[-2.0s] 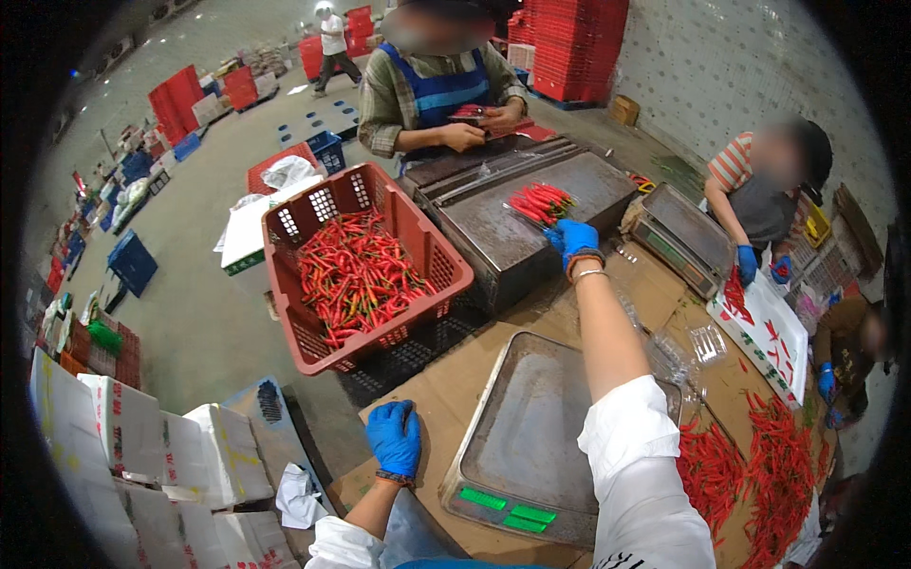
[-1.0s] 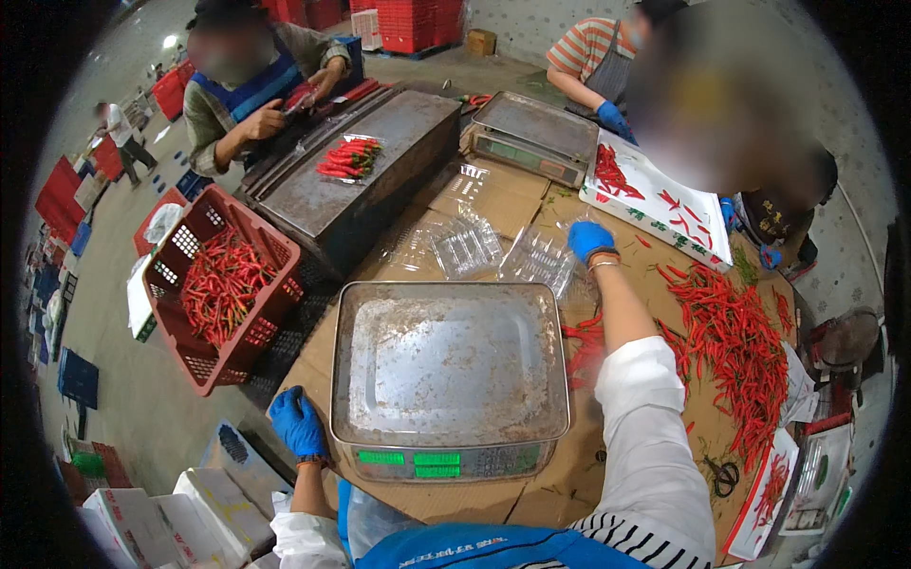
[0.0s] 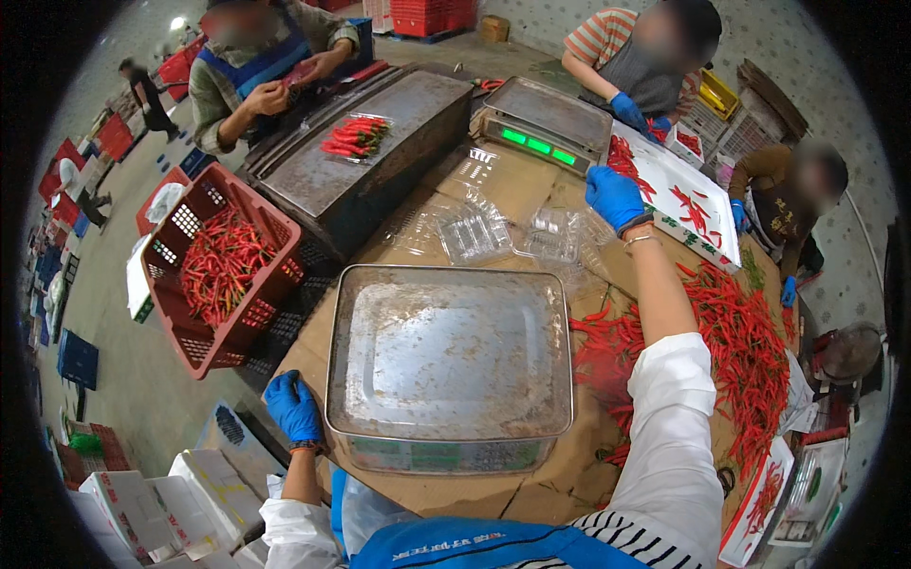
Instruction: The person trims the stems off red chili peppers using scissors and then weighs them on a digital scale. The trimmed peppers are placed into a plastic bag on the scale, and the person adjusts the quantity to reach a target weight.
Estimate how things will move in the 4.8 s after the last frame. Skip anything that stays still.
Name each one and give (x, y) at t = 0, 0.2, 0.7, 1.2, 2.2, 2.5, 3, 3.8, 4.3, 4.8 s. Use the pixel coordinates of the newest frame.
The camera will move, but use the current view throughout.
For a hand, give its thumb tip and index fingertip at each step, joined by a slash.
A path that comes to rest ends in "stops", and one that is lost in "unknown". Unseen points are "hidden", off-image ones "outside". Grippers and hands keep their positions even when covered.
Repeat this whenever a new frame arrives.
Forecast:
clear plastic tray: (567, 192) (577, 176) (488, 301) (455, 340) stops
left hand: (297, 383)/(295, 375) (297, 381)/(294, 375) (298, 374)/(295, 367) (299, 368)/(297, 363) (524, 566)/(560, 494) (495, 529)/(515, 473) (287, 375)/(287, 363) (308, 385)/(304, 371) (312, 385)/(308, 371) (317, 380)/(313, 373)
right hand: (591, 182)/(593, 181) (606, 164)/(608, 158) (542, 281)/(547, 274) (514, 334)/(520, 322) (471, 503)/(447, 483) (516, 494)/(530, 459) (648, 372)/(688, 345) (589, 371)/(602, 320) (601, 393)/(610, 358) (660, 345)/(665, 331)

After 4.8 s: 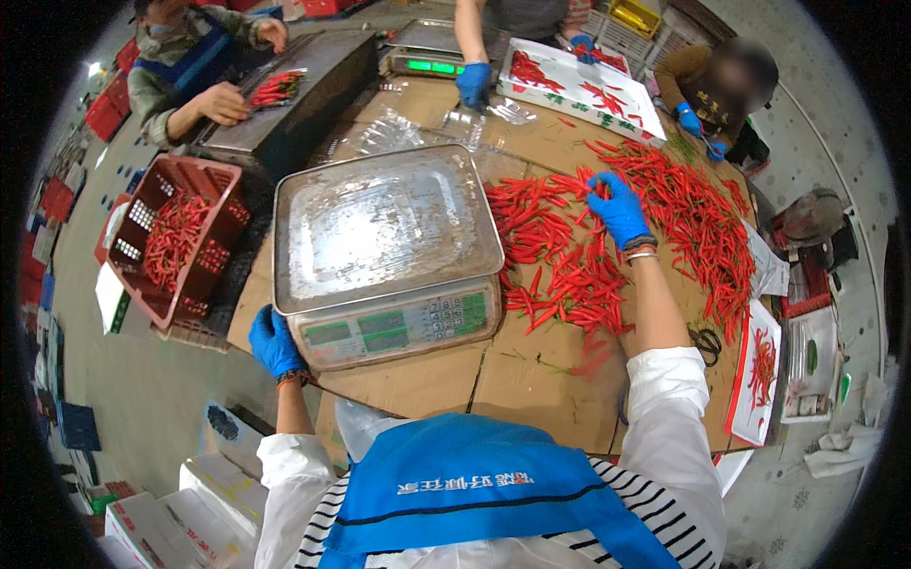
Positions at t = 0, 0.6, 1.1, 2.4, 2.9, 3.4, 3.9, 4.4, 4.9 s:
handful of red chilies: (587, 185) (437, 200) (433, 194) stops
small bunch of red chilies: hidden hidden (583, 233) (459, 191) (460, 226) stops
right hand: (585, 198)/(586, 185) (418, 187)/(416, 160) (569, 233)/(591, 198) (447, 174)/(458, 159) (506, 184)/(508, 168) (468, 244)/(438, 228) (553, 195)/(553, 172) (503, 224)/(498, 204) (376, 228)/(383, 219)

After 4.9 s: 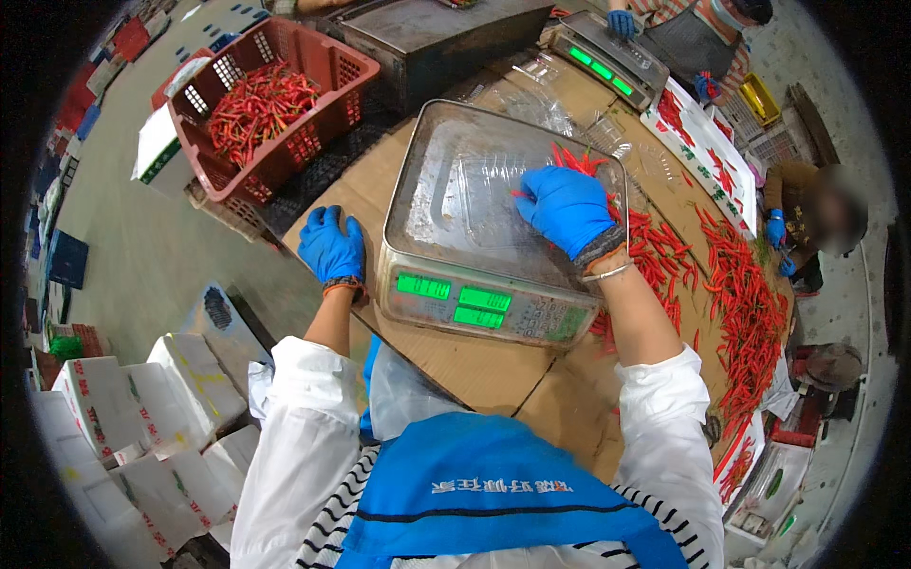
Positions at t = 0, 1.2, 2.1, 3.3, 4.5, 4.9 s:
short red chili: (520, 193) (494, 210) stops
long red chili: hidden (529, 200) (503, 197) stops
red chili with green stem: hidden hidden (552, 178) (489, 204) (481, 203) (481, 203)
right hand: (518, 199)/(526, 193) (556, 188)/(539, 179) (559, 194)/(566, 184) (506, 209)/(498, 204) (545, 186)/(558, 186) (579, 230)/(592, 225)

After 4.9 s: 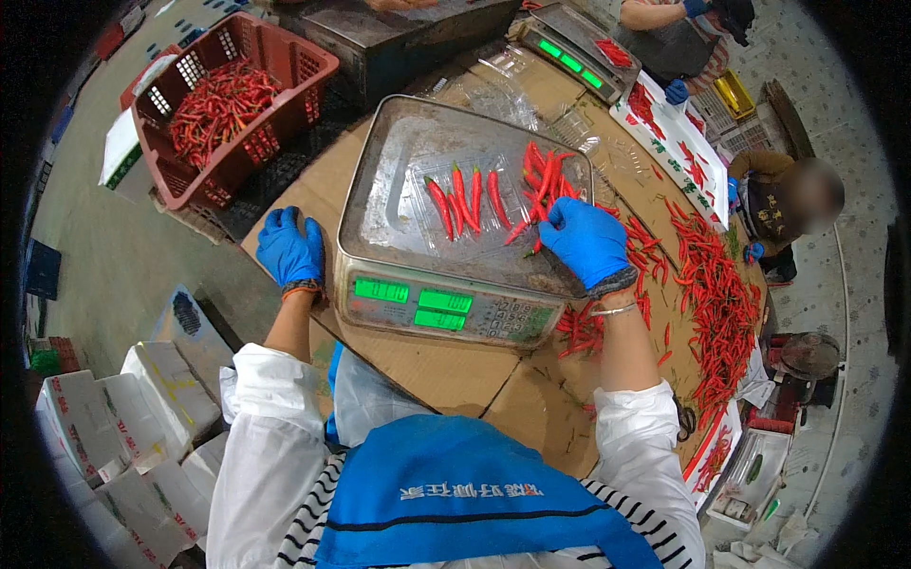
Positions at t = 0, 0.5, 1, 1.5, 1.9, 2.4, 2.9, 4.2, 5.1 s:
red chili: (545, 213) (483, 204) stops
red chili: hidden hidden (537, 185) (527, 163) (461, 210) stops
thin red chili: hidden hidden hidden hidden hidden hidden (521, 208) (490, 201) (498, 207)
left hand: (307, 221)/(292, 211) (307, 221)/(292, 212) (307, 220)/(292, 211) (305, 222)/(288, 213) (305, 222)/(289, 213) (293, 217)/(283, 211) (306, 221)/(290, 213) (284, 217)/(278, 206) (306, 222)/(289, 212)
right hand: (542, 228)/(556, 223) (502, 192)/(498, 188) (547, 220)/(539, 206) (547, 187)/(537, 181) (510, 187)/(493, 181) (522, 253)/(523, 245) (515, 169)/(504, 167) (505, 201)/(511, 203) (564, 278)/(575, 272)

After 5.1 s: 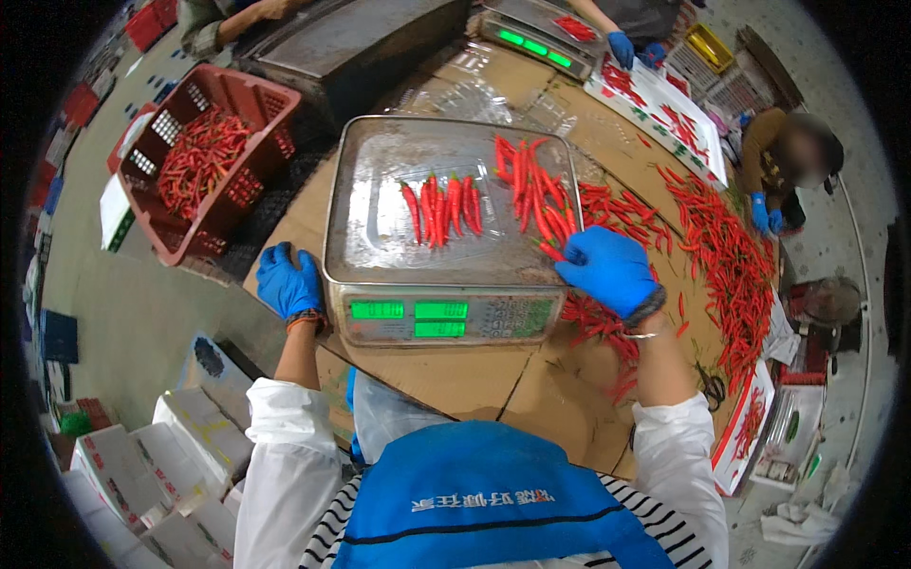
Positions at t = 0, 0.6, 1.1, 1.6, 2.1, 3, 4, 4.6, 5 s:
red chili: (551, 252) (403, 213) (413, 208) stops
plump red chili: hidden (555, 225) (555, 224) (441, 208) (426, 209) stops
red chili: hidden hidden hidden hidden hidden hidden (570, 237) (478, 203) (474, 204)
right hand: (559, 266)/(569, 258) (405, 219)/(415, 201) (565, 237)/(570, 227) (455, 172)/(453, 182) (500, 174)/(504, 165) (566, 183)/(583, 191) (568, 241)/(587, 242) (475, 177)/(493, 193) (562, 228)/(580, 225)

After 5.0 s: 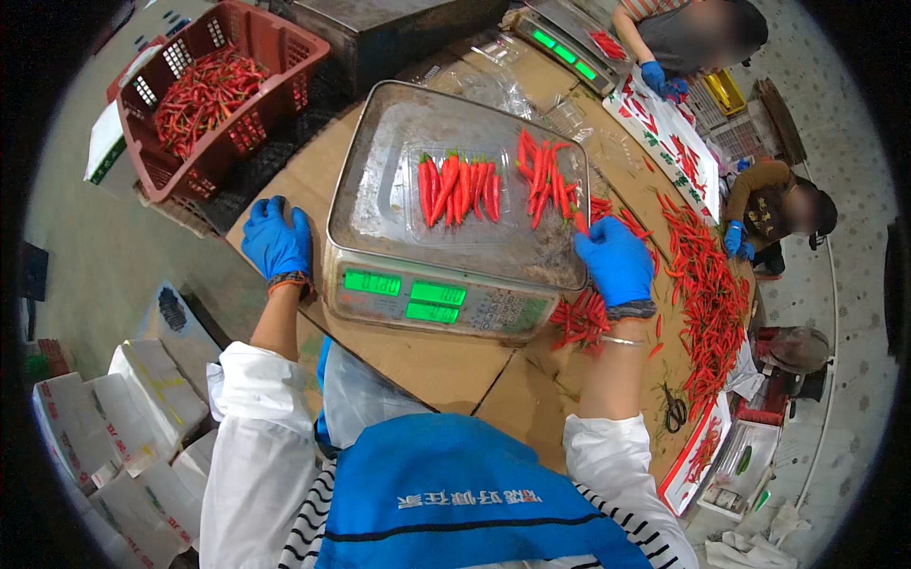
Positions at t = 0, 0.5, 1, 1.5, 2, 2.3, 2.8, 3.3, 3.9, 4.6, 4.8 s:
red chili: (579, 222) (493, 189) (493, 189) (493, 189) (493, 189) hidden hidden hidden hidden hidden hidden
curved red chili: hidden (566, 197) (568, 170) (499, 191) (499, 191) (499, 191) (499, 191) hidden hidden hidden hidden
red chili: hidden hidden hidden hidden (539, 176) (500, 190) (487, 187) hidden hidden hidden hidden
curved red chili: hidden hidden (550, 215) (550, 215) (550, 215) (550, 216) (551, 217) (489, 205) (498, 191) stops
red chili: hidden hidden hidden hidden hidden hidden hidden hidden (555, 188) (470, 190) (470, 190)
right hand: (571, 235)/(586, 234) (554, 175)/(566, 182) (563, 141)/(567, 150) (523, 144)/(539, 151) (546, 171)/(563, 178) (499, 181)/(512, 194) (541, 220)/(562, 235) (485, 189)/(505, 194) (547, 196)/(552, 192) (519, 128)/(510, 120) (561, 186)/(564, 174)

